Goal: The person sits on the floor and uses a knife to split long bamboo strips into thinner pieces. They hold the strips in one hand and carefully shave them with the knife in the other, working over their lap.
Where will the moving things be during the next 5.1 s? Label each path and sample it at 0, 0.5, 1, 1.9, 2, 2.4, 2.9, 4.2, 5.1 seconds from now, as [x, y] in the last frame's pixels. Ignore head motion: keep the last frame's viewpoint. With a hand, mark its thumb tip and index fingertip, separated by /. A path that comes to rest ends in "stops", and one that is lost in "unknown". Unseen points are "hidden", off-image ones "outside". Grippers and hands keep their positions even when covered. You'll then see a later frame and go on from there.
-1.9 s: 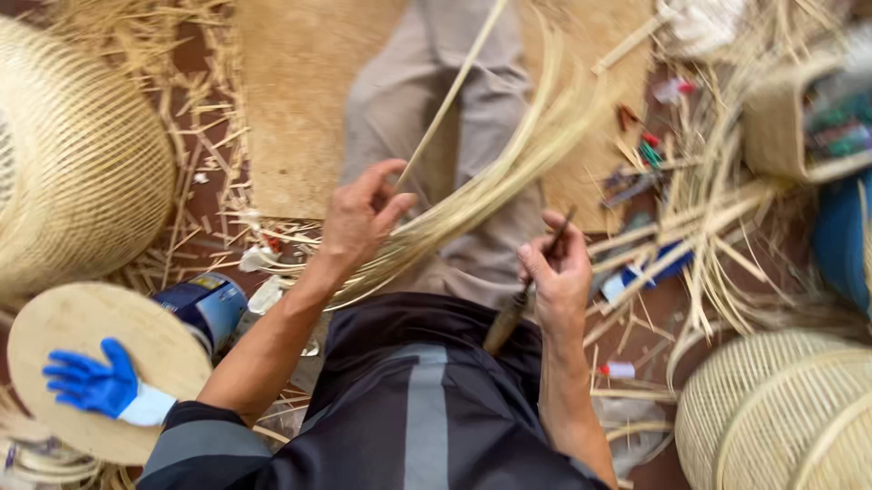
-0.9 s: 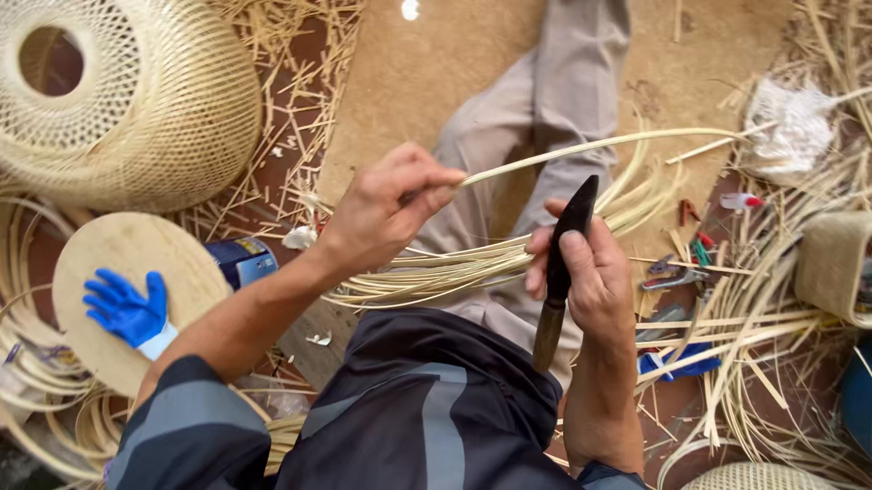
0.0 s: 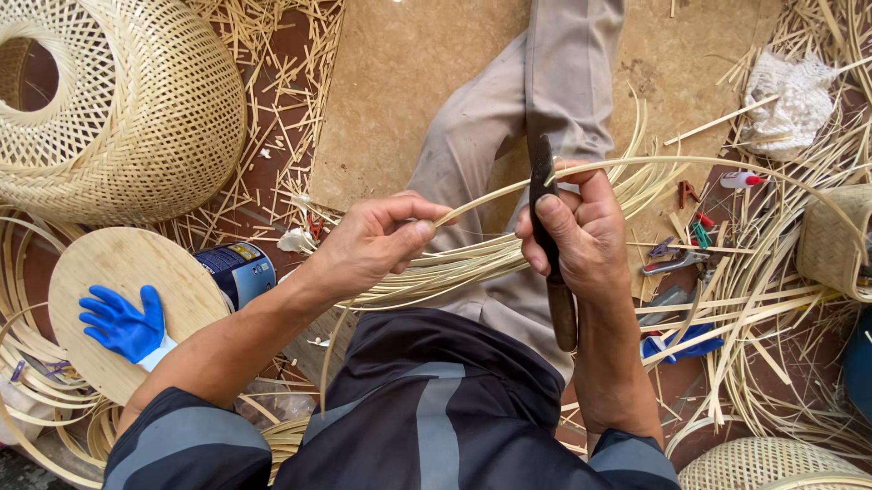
dark-bladed knife with wooden handle: [550, 245] [516, 251] [723, 160] [540, 241] [551, 243] [542, 248] [530, 250] [599, 181] [516, 235]
long thin bamboo strip: [599, 165] [582, 161] [417, 102] [383, 191] [385, 197] [384, 194] [397, 213] [467, 90] [613, 62]
left hand: [435, 225]/[457, 215] [422, 228]/[445, 220] [272, 221]/[291, 203] [428, 205]/[453, 164] [427, 207]/[454, 170] [429, 205]/[454, 173] [460, 205]/[485, 167] [425, 152]/[423, 103] [449, 140]/[478, 114]
right hand: [539, 187]/[547, 158] [506, 207]/[507, 179] [769, 81]/[753, 80] [521, 187]/[510, 166] [542, 179]/[533, 164] [526, 197]/[519, 178] [509, 200]/[503, 186] [656, 99]/[635, 98] [495, 168]/[488, 110]

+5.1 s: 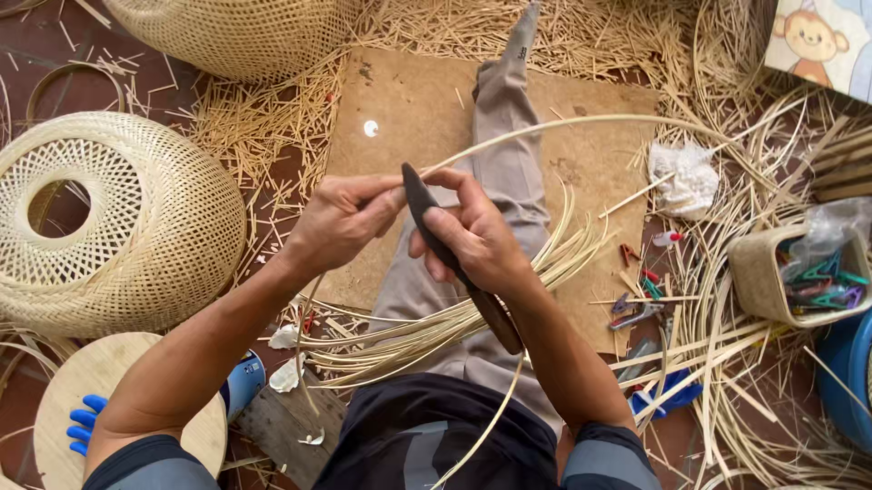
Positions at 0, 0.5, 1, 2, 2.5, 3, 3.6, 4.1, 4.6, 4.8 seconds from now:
dark-bladed knife with wooden handle: [459, 261] [587, 199] [500, 263] [677, 214] [621, 332] [581, 330] [551, 325] [472, 312] [486, 289] [485, 289]
long thin bamboo strip: [497, 139] [465, 157] [390, 202] [348, 285] [457, 153] hidden hidden [476, 141] stops
long thin bamboo strip: hidden hidden hidden hidden hidden hidden [460, 284] [473, 220] [514, 217] [517, 213]
left hand: [401, 197]/[420, 180] [338, 222]/[358, 218] [388, 210]/[390, 200] [319, 286]/[339, 270] [447, 196]/[442, 171] [458, 318]/[459, 293] [440, 297]/[437, 292] [416, 255]/[431, 249] [406, 280]/[422, 274] [406, 278]/[423, 277]
right hand: [435, 211]/[427, 177] [605, 140]/[594, 140] [492, 222]/[473, 201] [697, 129]/[687, 144] [625, 267]/[618, 265] [565, 290]/[573, 287] [528, 285]/[532, 290] [460, 287]/[462, 241] [472, 251]/[471, 231] [468, 253]/[470, 232]

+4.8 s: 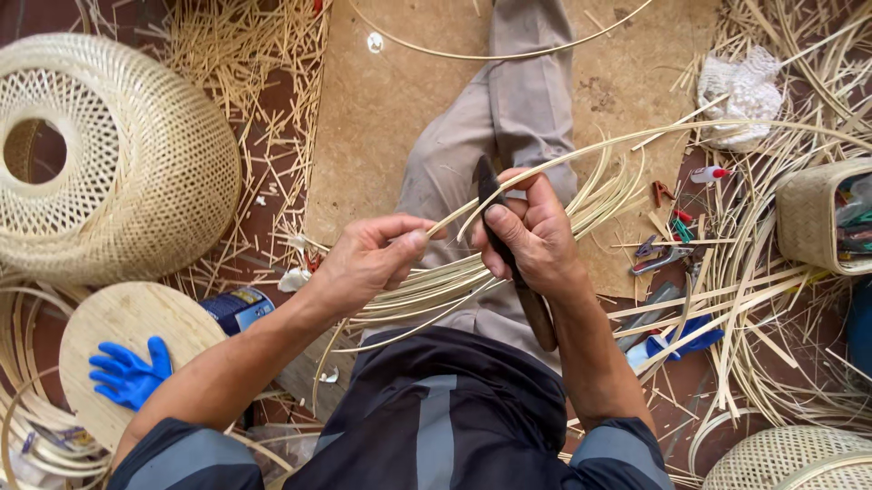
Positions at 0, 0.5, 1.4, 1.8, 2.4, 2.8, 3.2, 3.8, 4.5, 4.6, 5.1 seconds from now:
dark-bladed knife with wooden handle: [514, 253] [681, 201] [515, 271] [556, 263] [565, 261] [742, 236] [585, 279] [571, 271] [544, 219] [541, 220] [804, 200]
long thin bamboo strip: [559, 159] [610, 158] [442, 212] [454, 214] [428, 228] [381, 220] [273, 33] hidden [666, 116] [670, 118] [492, 2]
left hand: [421, 239]/[441, 234] [335, 248]/[356, 246] [443, 216]/[464, 176] [432, 225]/[453, 192] [436, 220]/[456, 199] [368, 218]/[387, 195] [454, 209]/[479, 191] [379, 71]/[394, 12] [432, 197]/[454, 199] [422, 197]/[444, 197] [313, 162]/[336, 142]
right hand: [495, 210]/[498, 183] [705, 137]/[696, 135] [494, 211]/[483, 187] [530, 200]/[524, 179] [556, 203]/[555, 193] [834, 135]/[804, 152] [572, 228]/[575, 215] [591, 206]/[564, 177] [524, 166]/[519, 144] [525, 165]/[523, 142] outside

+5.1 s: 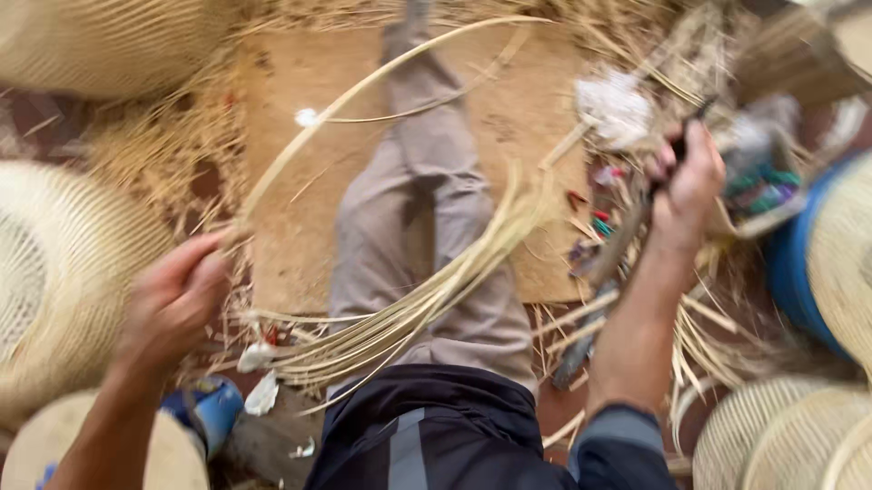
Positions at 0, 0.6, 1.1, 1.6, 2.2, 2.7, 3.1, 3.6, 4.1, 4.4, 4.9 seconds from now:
dark-bladed knife with wooden handle: [649, 193] [456, 277] [590, 208] [568, 275] [543, 305] [505, 323] [503, 334] [488, 332] [457, 319] [464, 330] [429, 324]
long thin bamboo strip: [320, 120] [356, 240] [339, 285] [327, 146] [358, 144] [383, 142] [403, 141] stops
long thin bamboo strip: hidden hidden hidden hidden hidden hidden hidden [420, 265] [423, 166] [259, 172] [464, 210]
left hand: [227, 262]/[247, 239] [365, 253]/[380, 215] [272, 314]/[302, 289] [348, 152]/[347, 150] [395, 315]/[390, 296] [420, 323]/[415, 292] [411, 302]/[410, 294] [391, 290]/[395, 281] [325, 282]/[329, 267] [220, 252]/[218, 239] [350, 298]/[361, 292]
right hand: [701, 108]/[685, 117] [423, 231]/[415, 219] [588, 144]/[580, 153] [570, 223]/[564, 222] [550, 259]/[544, 256] [503, 281]/[494, 279] [494, 286]/[484, 284] [474, 290]/[461, 283] [431, 284]/[424, 253] [445, 292]/[430, 257] [403, 279]/[392, 250]

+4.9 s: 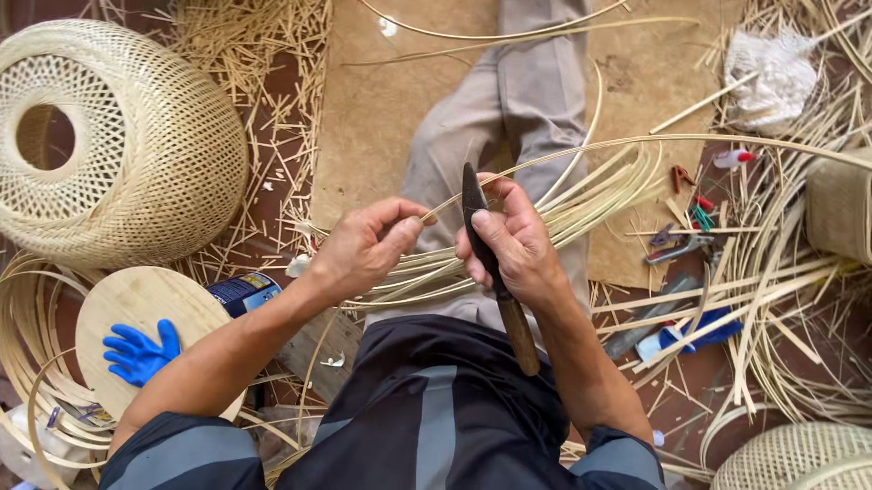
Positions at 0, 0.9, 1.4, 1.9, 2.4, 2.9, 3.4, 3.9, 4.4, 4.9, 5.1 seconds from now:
dark-bladed knife with wooden handle: [496, 269] [526, 261] [599, 231] [659, 261] [578, 267] [813, 261] [611, 225] [663, 302] [597, 258] [788, 241] outside
long thin bamboo strip: [572, 150] [575, 148] [538, 175] [426, 172] [444, 209] [407, 191] outside outside [469, 195] [415, 224] [356, 212]
left hand: [418, 221]/[430, 218] [418, 228]/[439, 222] [398, 240]/[421, 236] [407, 199]/[419, 200] [454, 221]/[478, 195] [383, 200]/[386, 189] [560, 147]/[530, 74] [531, 37]/[564, 17] [497, 196]/[510, 179] [344, 210]/[386, 195] [314, 210]/[355, 192]
right hand: [479, 214]/[474, 179] [508, 205]/[508, 174] [599, 178]/[588, 172] [702, 195]/[688, 190] [571, 205]/[562, 188] [869, 184]/[865, 174] [594, 163]/[618, 147] [706, 232]/[685, 189] [580, 192]/[571, 170] [826, 154]/[803, 160] outside

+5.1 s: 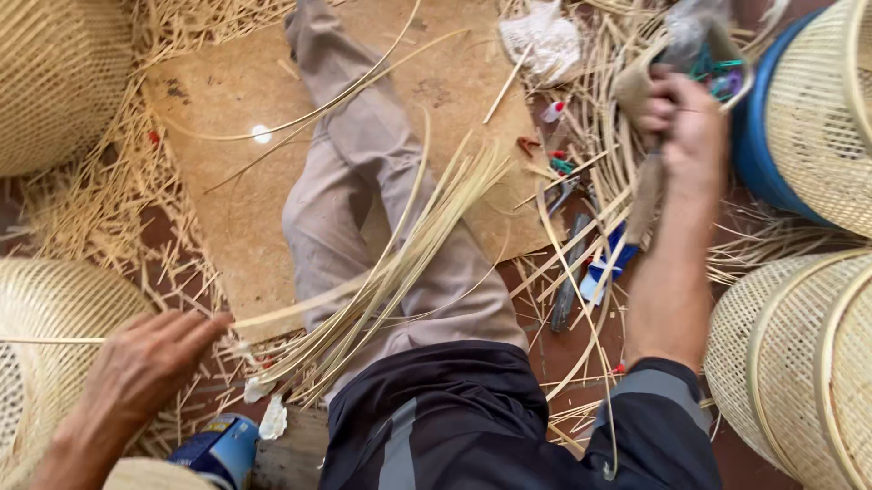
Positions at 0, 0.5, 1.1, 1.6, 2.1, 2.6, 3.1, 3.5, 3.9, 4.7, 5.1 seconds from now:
dark-bladed knife with wooden handle: [651, 161] [367, 292] [491, 188] [538, 188] [560, 187] [580, 190] [591, 210] [539, 269] [468, 302] [373, 317] [392, 290]
long thin bamboo strip: [245, 323] [296, 208] [341, 196] [233, 239] [328, 285] [363, 294] [334, 284] [258, 212] [285, 165] stops
long thin bamboo strip: hidden hidden hidden hidden hidden hidden hidden hidden hidden [387, 182] [388, 200]
left hand: [200, 341]/[233, 306] [279, 249]/[290, 239] [238, 298]/[257, 319] [222, 302]/[241, 298] [311, 301]/[321, 285] [334, 308]/[355, 284] [334, 301]/[346, 289] [278, 207]/[278, 203] [353, 304]/[347, 289] [298, 273]/[318, 262] [289, 300]/[307, 286]
right hand: [660, 72]/[655, 65] [335, 265]/[313, 221] [486, 129]/[480, 131] [549, 110]/[527, 109] [573, 113]/[560, 124] [589, 114]/[576, 123] [626, 111]/[617, 103] [531, 211]/[515, 214] [445, 257]/[435, 254] [336, 289]/[322, 235] [365, 255]/[354, 232]

